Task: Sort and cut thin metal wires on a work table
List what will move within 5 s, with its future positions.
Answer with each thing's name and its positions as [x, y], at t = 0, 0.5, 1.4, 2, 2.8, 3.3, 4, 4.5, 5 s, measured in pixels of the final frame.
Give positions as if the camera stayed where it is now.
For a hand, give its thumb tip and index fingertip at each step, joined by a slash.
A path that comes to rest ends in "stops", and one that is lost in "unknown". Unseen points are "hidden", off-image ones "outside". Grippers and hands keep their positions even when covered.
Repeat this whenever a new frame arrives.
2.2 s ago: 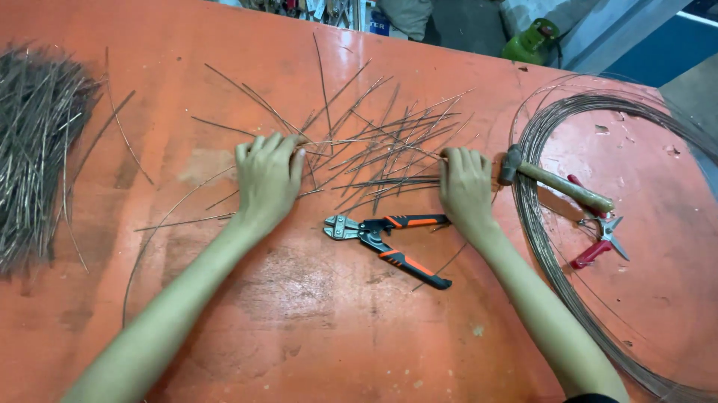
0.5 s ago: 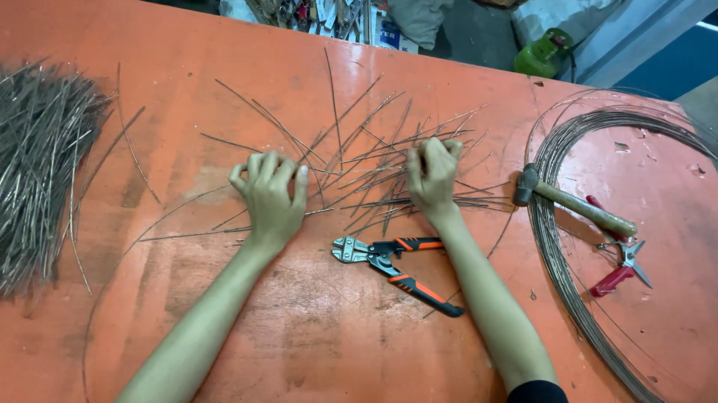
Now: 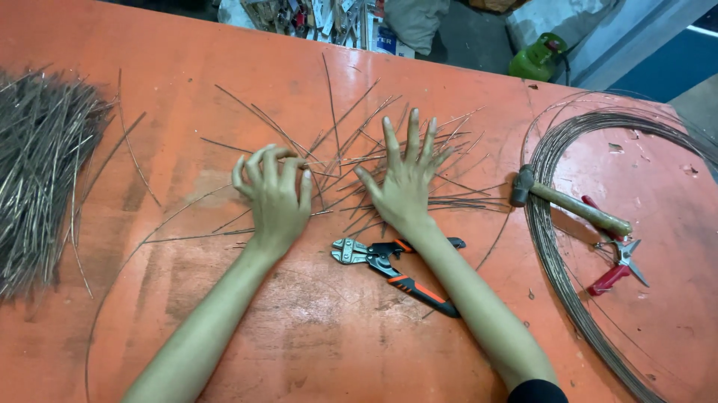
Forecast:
orange and black bolt cutters: [388, 265] [388, 265] [388, 265] [388, 265] [388, 265] [388, 265] [390, 257] [388, 231] [389, 270]
left hand: [307, 172]/[303, 169] [328, 176]/[311, 180] [328, 177]/[315, 182] [328, 175]/[305, 178] [330, 174]/[301, 190] [325, 176]/[301, 180] [325, 176]/[300, 181] [322, 177]/[299, 182] [320, 176]/[295, 185]
right hand: [356, 163]/[386, 119] [347, 169]/[398, 117] [345, 178]/[383, 121] [348, 171]/[379, 149] [346, 176]/[397, 114] [355, 177]/[389, 121] [430, 320]/[406, 239] [400, 278]/[380, 244] [421, 315]/[371, 275]

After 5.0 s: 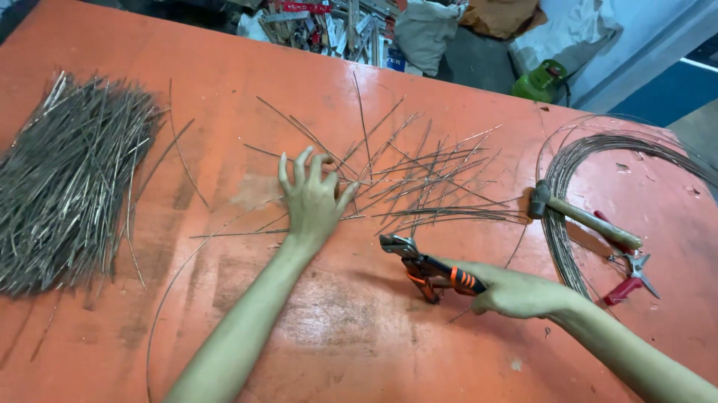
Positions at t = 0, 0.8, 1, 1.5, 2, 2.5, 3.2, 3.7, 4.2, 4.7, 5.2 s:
orange and black bolt cutters: [427, 269] [438, 231] [427, 228] [403, 229] [390, 225] [391, 225] [407, 262] [407, 270] stops
long thin wire strand: [357, 184] [360, 180] [360, 179] [354, 176] [352, 177] [355, 178] [340, 172] [396, 208] [361, 156] [356, 144] [353, 161]
left hand: [357, 183]/[333, 190] [360, 179]/[339, 183] [359, 180]/[338, 185] [353, 174]/[335, 183] [355, 173]/[338, 183] [357, 176]/[341, 179] [342, 174]/[341, 167] [411, 219]/[424, 202] [349, 150]/[354, 149] [360, 139]/[347, 140] [346, 177]/[342, 161]
right hand: [460, 309]/[410, 273] [434, 256]/[424, 240] [411, 241]/[413, 244] [395, 244]/[394, 252] [376, 247]/[379, 251] [388, 254]/[388, 252] [412, 300]/[426, 247] [430, 224]/[443, 217] [498, 166]/[515, 177] [486, 197]/[495, 205] [442, 178]/[448, 173]

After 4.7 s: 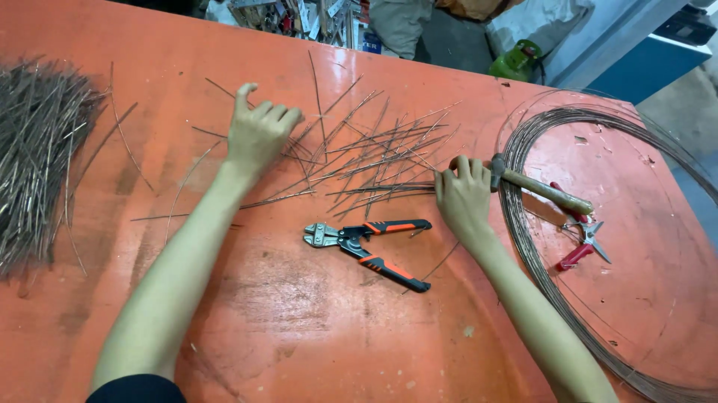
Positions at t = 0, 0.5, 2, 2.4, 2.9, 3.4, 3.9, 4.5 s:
long thin wire strand: [301, 121] [300, 139] [318, 160] [316, 157] [310, 151] [316, 155] stops
left hand: [304, 115]/[291, 117] [294, 156]/[289, 139] [313, 165]/[310, 165] [305, 165]/[304, 158] [308, 167]/[302, 151] [311, 169]/[311, 156] [308, 163]/[307, 160] [314, 162]/[307, 165]
right hand: [437, 171]/[446, 179] [393, 154]/[399, 148] [381, 136]/[392, 149] [411, 130]/[415, 143] [395, 136]/[401, 135] [342, 151]/[378, 100] [339, 157]/[376, 100] [334, 158]/[371, 103]

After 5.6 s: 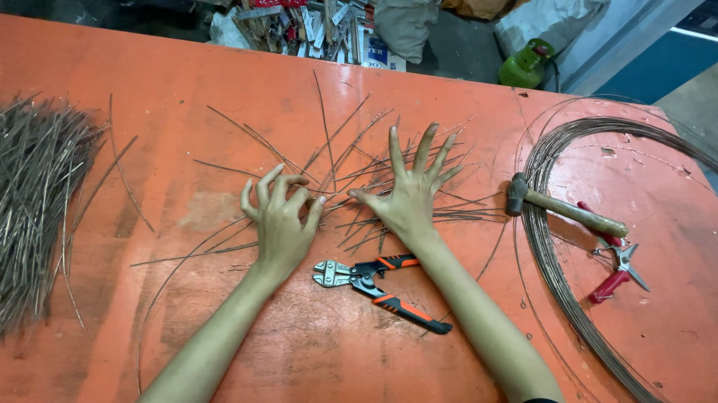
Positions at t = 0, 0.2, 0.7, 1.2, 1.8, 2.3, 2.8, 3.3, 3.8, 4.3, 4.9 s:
orange and black bolt cutters: [371, 284] [371, 284] [371, 284] [371, 284] [376, 279] [380, 254] [371, 251] [368, 247] [365, 240] [364, 240] [361, 286]
long thin wire strand: [325, 196] [326, 195] [324, 195] [323, 193] [322, 195] [320, 196] [320, 193] [319, 191] [316, 191] [316, 191] [307, 190]
left hand: [324, 197]/[310, 209] [323, 197]/[309, 209] [323, 197]/[308, 208] [321, 197]/[306, 203] [322, 199]/[308, 204] [320, 199]/[306, 205] [321, 196]/[308, 200] [320, 193]/[310, 194] [319, 191]/[312, 195] [319, 193]/[310, 194] [306, 197]/[308, 188]
right hand: [345, 193]/[391, 128] [345, 192]/[392, 127] [346, 194]/[394, 127] [361, 198]/[390, 146] [416, 286]/[406, 249] [398, 299]/[371, 273] [375, 289]/[375, 291] [366, 279]/[370, 281] [374, 274]/[380, 282] [367, 269]/[371, 269] [376, 321]/[393, 270]

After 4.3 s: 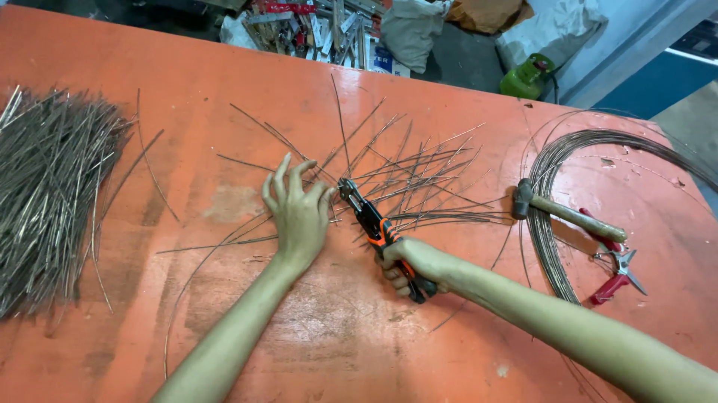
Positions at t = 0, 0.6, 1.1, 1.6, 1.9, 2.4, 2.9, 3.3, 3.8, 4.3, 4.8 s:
orange and black bolt cutters: [381, 235] [376, 278] stops
long thin wire strand: [332, 189] [324, 188] [361, 195] [342, 180] [332, 181] [290, 233] [331, 217] [356, 248] [391, 245] [392, 239] [386, 235]
left hand: [336, 191]/[327, 192] [323, 195]/[326, 186] [375, 224]/[383, 185] [344, 193]/[344, 194] [340, 195]/[362, 165] [321, 177]/[336, 175] [298, 194]/[291, 185] [344, 243]/[327, 239] [379, 244]/[365, 241] [353, 219]/[341, 217] [335, 209]/[325, 212]
right hand: [380, 266]/[383, 266] [386, 317]/[403, 268] [382, 219]/[395, 207] [405, 203]/[412, 169] [362, 240]/[364, 224] [280, 267]/[302, 245] [360, 259]/[357, 246] [408, 277]/[410, 270] [417, 257]/[427, 258] [419, 257]/[428, 259] [429, 269]/[441, 277]

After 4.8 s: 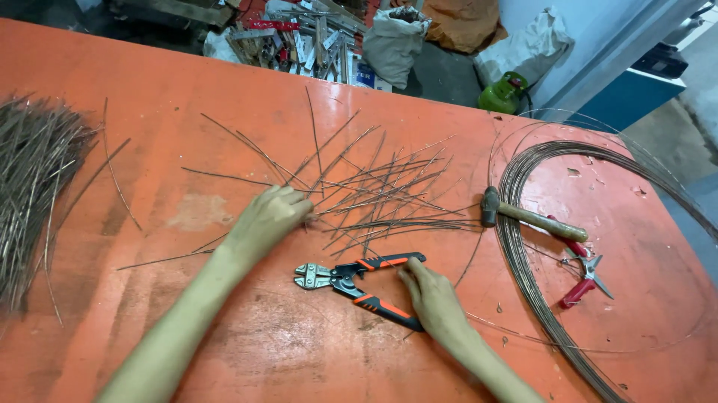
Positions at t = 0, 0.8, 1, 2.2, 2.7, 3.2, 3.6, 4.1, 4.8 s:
wooden-handled hammer: [527, 218] [527, 218] [527, 218] [541, 219] [549, 223] [542, 230] [545, 234] [545, 234] [534, 234]
long thin wire strand: [359, 240] [383, 262] [402, 257] [487, 260] [487, 242] [485, 241] [492, 253] [506, 267] [507, 296]
left hand: [307, 214]/[297, 217] [346, 236]/[334, 231] [371, 232]/[359, 225] [487, 246]/[502, 233] [489, 242]/[495, 227] [482, 238]/[485, 226] [486, 245]/[485, 234] [500, 264]/[500, 250] [503, 293]/[486, 270]
right hand: [402, 274]/[414, 282] [425, 295]/[416, 283] [442, 292]/[440, 288] [523, 221]/[544, 219] [529, 223]/[548, 220] [521, 228]/[534, 221] [503, 265]/[506, 262] [528, 260]/[530, 258] [530, 251]/[544, 238]

